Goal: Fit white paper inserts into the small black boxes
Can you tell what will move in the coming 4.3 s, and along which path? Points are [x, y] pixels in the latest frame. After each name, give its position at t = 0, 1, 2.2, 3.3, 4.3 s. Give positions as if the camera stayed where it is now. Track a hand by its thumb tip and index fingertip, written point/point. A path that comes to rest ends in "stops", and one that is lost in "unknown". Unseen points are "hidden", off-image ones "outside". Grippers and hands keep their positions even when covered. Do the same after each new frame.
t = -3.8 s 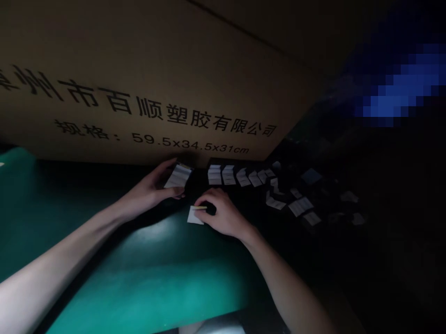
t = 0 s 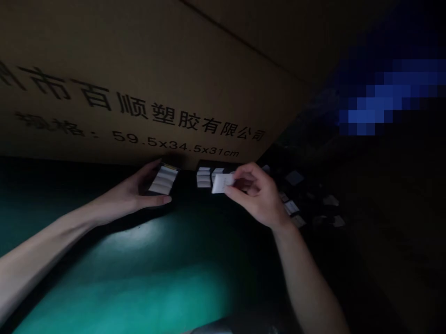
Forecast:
small black box: [164, 179] [170, 195] [167, 191] [168, 188] [170, 187]
white paper insert: [222, 183] [177, 185] [171, 188] [172, 180] [176, 179]
left hand: [172, 192]/[157, 161] [180, 209]/[177, 171] [177, 206]/[173, 173] [176, 203]/[172, 169] [174, 205]/[173, 170]
right hand: [223, 192]/[232, 180] [185, 192]/[178, 191] [178, 196]/[174, 199] [180, 196]/[175, 180] [186, 197]/[175, 184]

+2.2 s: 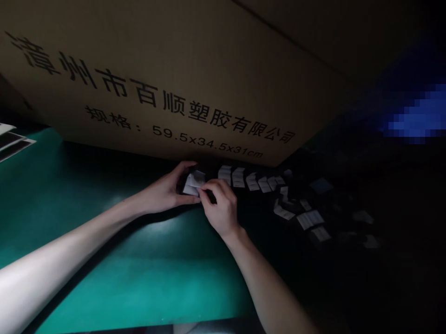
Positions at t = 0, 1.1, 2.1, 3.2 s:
small black box: [193, 183] [194, 180] [195, 180] [199, 199]
left hand: [201, 198]/[199, 167] [201, 195]/[198, 163] [199, 196]/[198, 163] [205, 215]/[207, 179]
right hand: [203, 188]/[199, 191] [204, 189]/[200, 173] [209, 191]/[199, 177] [202, 196]/[196, 199]

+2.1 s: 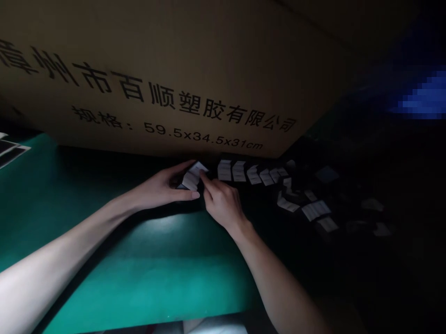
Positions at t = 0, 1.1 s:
small black box: [193, 176] [198, 196]
left hand: [197, 193]/[196, 159] [205, 211]/[206, 175]
right hand: [208, 187]/[198, 174] [201, 193]/[196, 196]

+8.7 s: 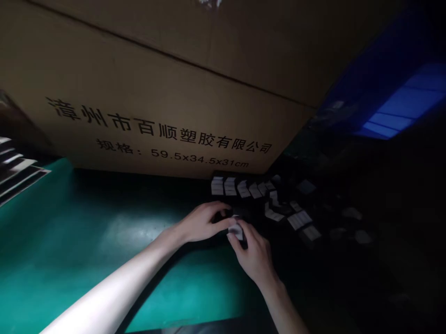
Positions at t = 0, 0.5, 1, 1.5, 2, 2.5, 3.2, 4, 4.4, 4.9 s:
small black box: [236, 229] [240, 226] [237, 230] [238, 229] [240, 229] [240, 229] [238, 218] [241, 213] [238, 208] [242, 213]
crumpled white paper insert: hidden hidden hidden hidden [245, 227] [247, 228] [244, 217] [254, 222] [258, 220] [257, 225]
left hand: [235, 223]/[232, 211] [236, 243]/[240, 207] [244, 248]/[249, 218] [245, 247]/[249, 217] [244, 245]/[246, 218] [245, 242]/[245, 218] [239, 231]/[240, 208] [240, 225]/[241, 207] [239, 222]/[236, 212] [241, 233]/[239, 220]
right hand: [232, 234]/[232, 221] [244, 232]/[238, 221] [248, 230]/[243, 227] [248, 230]/[244, 230] [246, 231]/[244, 234] [249, 231]/[248, 235] [250, 223]/[251, 222] [260, 221]/[263, 223] [265, 219]/[267, 220] [258, 224]/[260, 222]

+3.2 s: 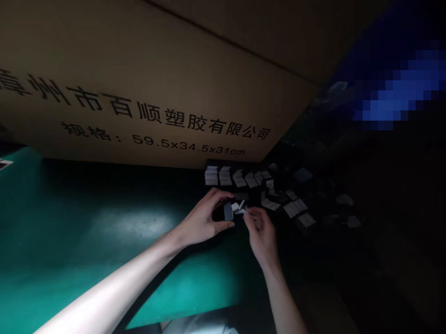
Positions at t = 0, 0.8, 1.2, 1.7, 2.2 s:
small black box: [233, 209] [236, 204] [233, 199] [238, 204] [242, 206]
crumpled white paper insert: [239, 207] [250, 212] [254, 210] [253, 215] [245, 215]
left hand: [234, 222]/[235, 199] [236, 216]/[236, 198] [234, 213]/[231, 203] [236, 224]/[234, 211] [239, 229]/[237, 212]
right hand: [246, 213]/[247, 212] [256, 211]/[259, 212] [261, 209]/[262, 210] [254, 214]/[256, 212] [239, 218]/[245, 213]

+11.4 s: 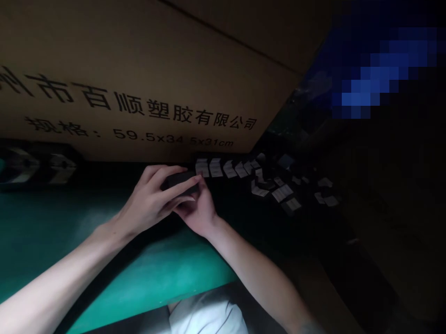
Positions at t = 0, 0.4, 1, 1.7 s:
small black box: [180, 183] [161, 172] [109, 153] [14, 182]
folded white paper insert: hidden [190, 194] [313, 200] hidden
left hand: [184, 193]/[197, 180] [171, 180]/[167, 156] [107, 155]/[107, 146] [44, 173]/[36, 171]
right hand: [199, 168]/[175, 177] [181, 189]/[186, 182] [302, 195]/[307, 194] unknown

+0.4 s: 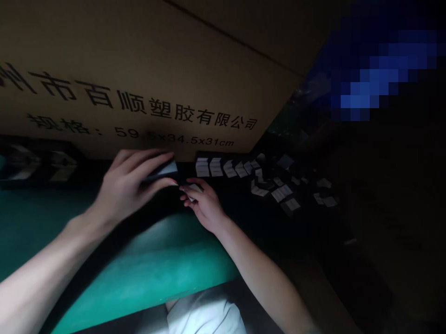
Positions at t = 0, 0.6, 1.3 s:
small black box: [162, 171] [111, 150] [17, 178]
folded white paper insert: [191, 193] [313, 200] hidden
left hand: [172, 179]/[169, 154] [109, 153]/[109, 144] [47, 170]/[38, 168]
right hand: [182, 188]/[187, 181] [302, 195]/[306, 194] unknown

